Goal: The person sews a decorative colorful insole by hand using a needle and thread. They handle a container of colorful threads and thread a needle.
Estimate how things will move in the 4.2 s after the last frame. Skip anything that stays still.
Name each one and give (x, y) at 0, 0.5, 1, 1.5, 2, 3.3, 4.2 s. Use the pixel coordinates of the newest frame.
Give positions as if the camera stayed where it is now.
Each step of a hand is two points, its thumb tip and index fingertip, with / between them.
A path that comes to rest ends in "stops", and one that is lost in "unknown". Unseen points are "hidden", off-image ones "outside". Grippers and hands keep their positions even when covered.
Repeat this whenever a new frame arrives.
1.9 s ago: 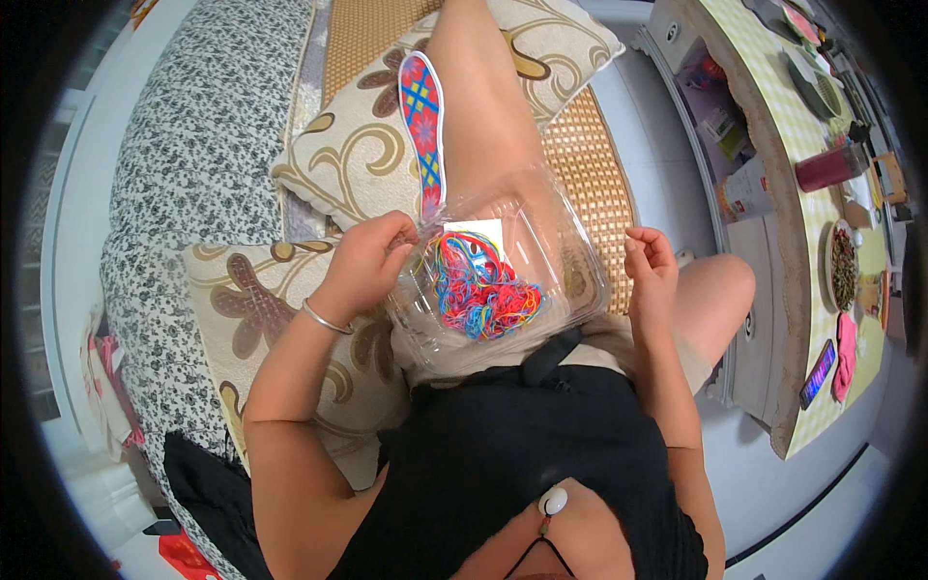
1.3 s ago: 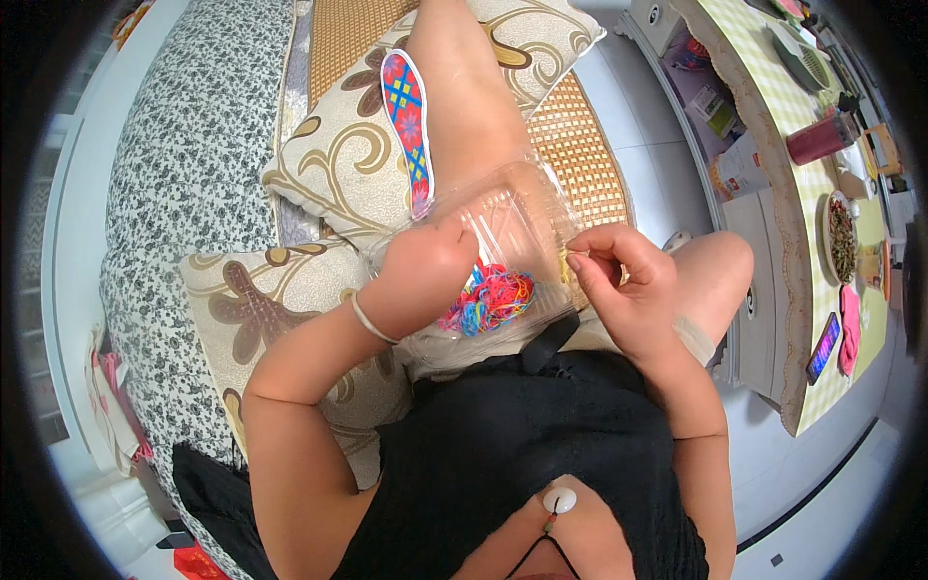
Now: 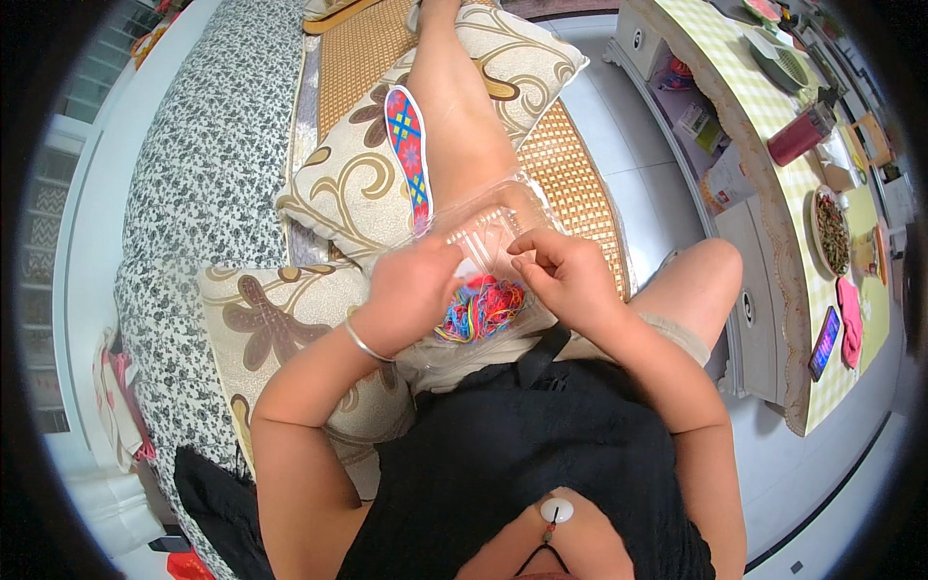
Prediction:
white card with colorful threads: (476, 297) (461, 249) (451, 237) (438, 234) (343, 246) (364, 245) (418, 245)
red thread strand: hidden hidden (491, 211) (513, 227) (611, 208) hidden (660, 195)
left hand: (452, 283)/(455, 255) (450, 202)/(455, 186) (435, 200)/(448, 187) (406, 190)/(429, 177) (282, 192)/(302, 196) (328, 196)/(346, 193) (407, 216)/(425, 214)
right hand: (521, 264)/(518, 255) (501, 231)/(498, 229) (516, 219)/(506, 220) (559, 232)/(549, 243) (717, 227)/(703, 239) (788, 267)/(796, 254) (708, 200)/(711, 212)

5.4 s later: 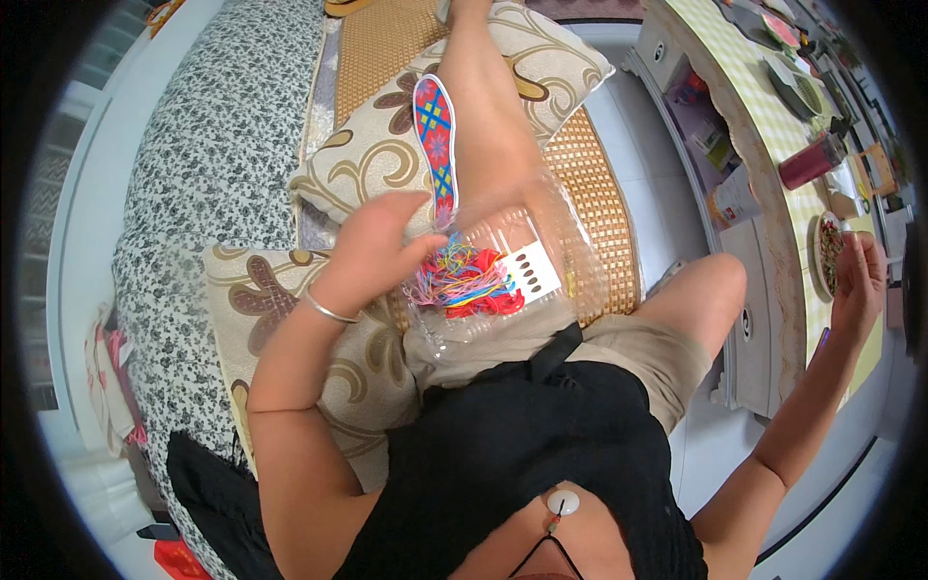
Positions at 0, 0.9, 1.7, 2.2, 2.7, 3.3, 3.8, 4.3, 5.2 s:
clear plastic container: (500, 265) (313, 164) (321, 166) stops
white card with colorful threads: (478, 277) (320, 164) (328, 166) stops
red thread strand: hidden (731, 282) (666, 269) (617, 261) (665, 227) (717, 298) (738, 311) (764, 315) (652, 140)
sewing needle: hidden hidden hidden (614, 257) hidden hidden (637, 258) (644, 211) (650, 145)
left hand: (431, 235)/(427, 214) (289, 200)/(280, 205) (604, 329)/(603, 314) (601, 259)/(608, 254) (517, 204)/(526, 205) (597, 228)/(597, 229) (633, 246)/(630, 245) (655, 173)/(653, 171) (642, 145)/(645, 148)
right hand: (855, 240)/(847, 234) (760, 232)/(760, 243) (602, 307)/(601, 299) (628, 259)/(624, 263) (790, 257)/(783, 254) (759, 303)/(770, 278) (643, 269)/(637, 255) (729, 214)/(724, 215) (661, 133)/(657, 135)

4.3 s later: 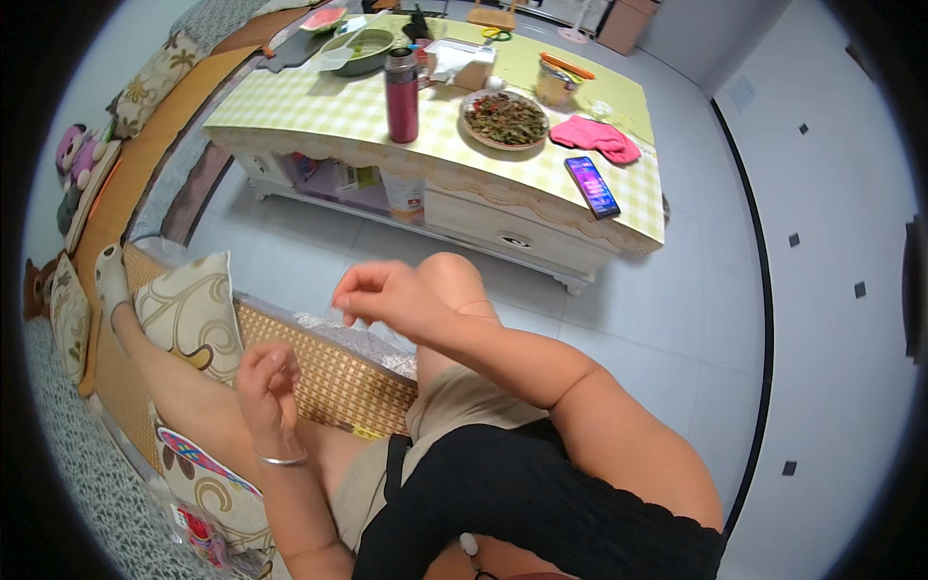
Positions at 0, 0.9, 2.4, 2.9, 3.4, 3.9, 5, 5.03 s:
red thread strand: (464, 304) (271, 305) (265, 315) stops
sewing needle: (308, 379) (270, 316) (268, 318) (268, 318) (270, 321) hidden hidden hidden
left hand: (279, 353)/(279, 350) (266, 325)/(270, 323) stops
right hand: (342, 304)/(343, 307) (269, 290)/(269, 295) (265, 305)/(262, 310) (265, 306)/(261, 311) (262, 306)/(262, 311) stops

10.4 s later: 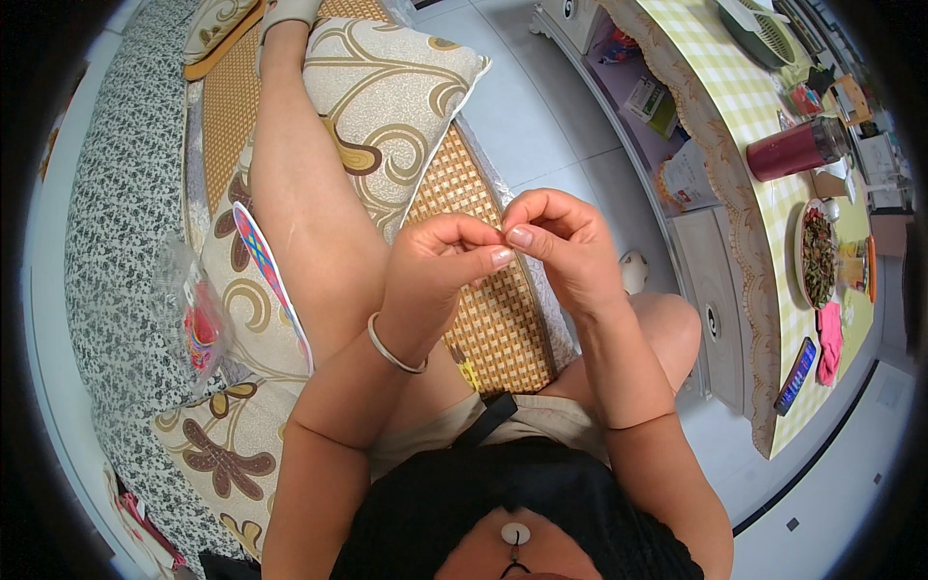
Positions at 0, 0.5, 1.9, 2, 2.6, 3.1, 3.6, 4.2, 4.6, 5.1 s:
right hand: (515, 231)/(511, 227) (518, 227)/(514, 223) (519, 220)/(518, 215) (522, 221)/(521, 216) (522, 225)/(521, 220) (519, 233)/(515, 227) (519, 233)/(511, 222) (514, 238)/(507, 224) (515, 235)/(514, 229) (522, 229)/(508, 204)

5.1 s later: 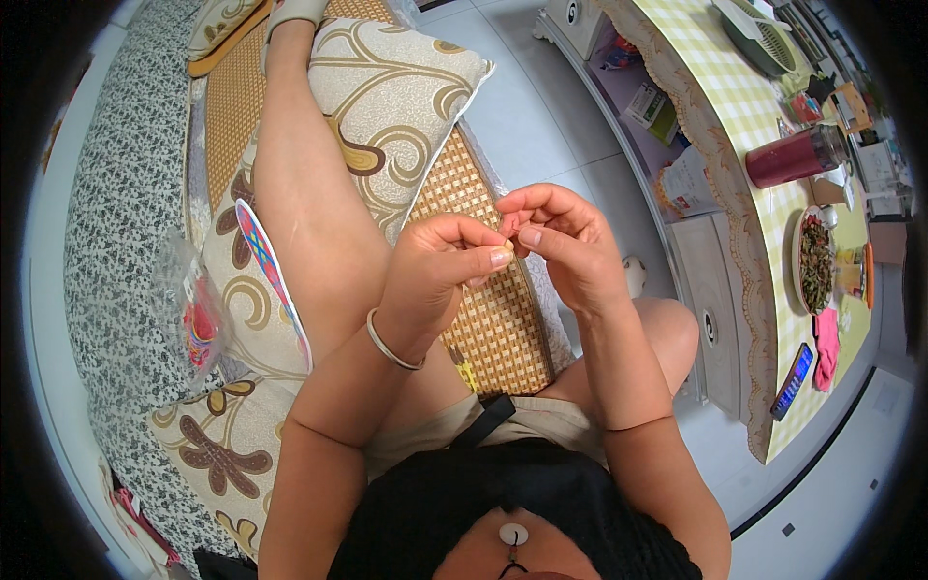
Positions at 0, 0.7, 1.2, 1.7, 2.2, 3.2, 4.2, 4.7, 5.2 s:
right hand: (524, 231)/(510, 206) (521, 230)/(514, 225) stops

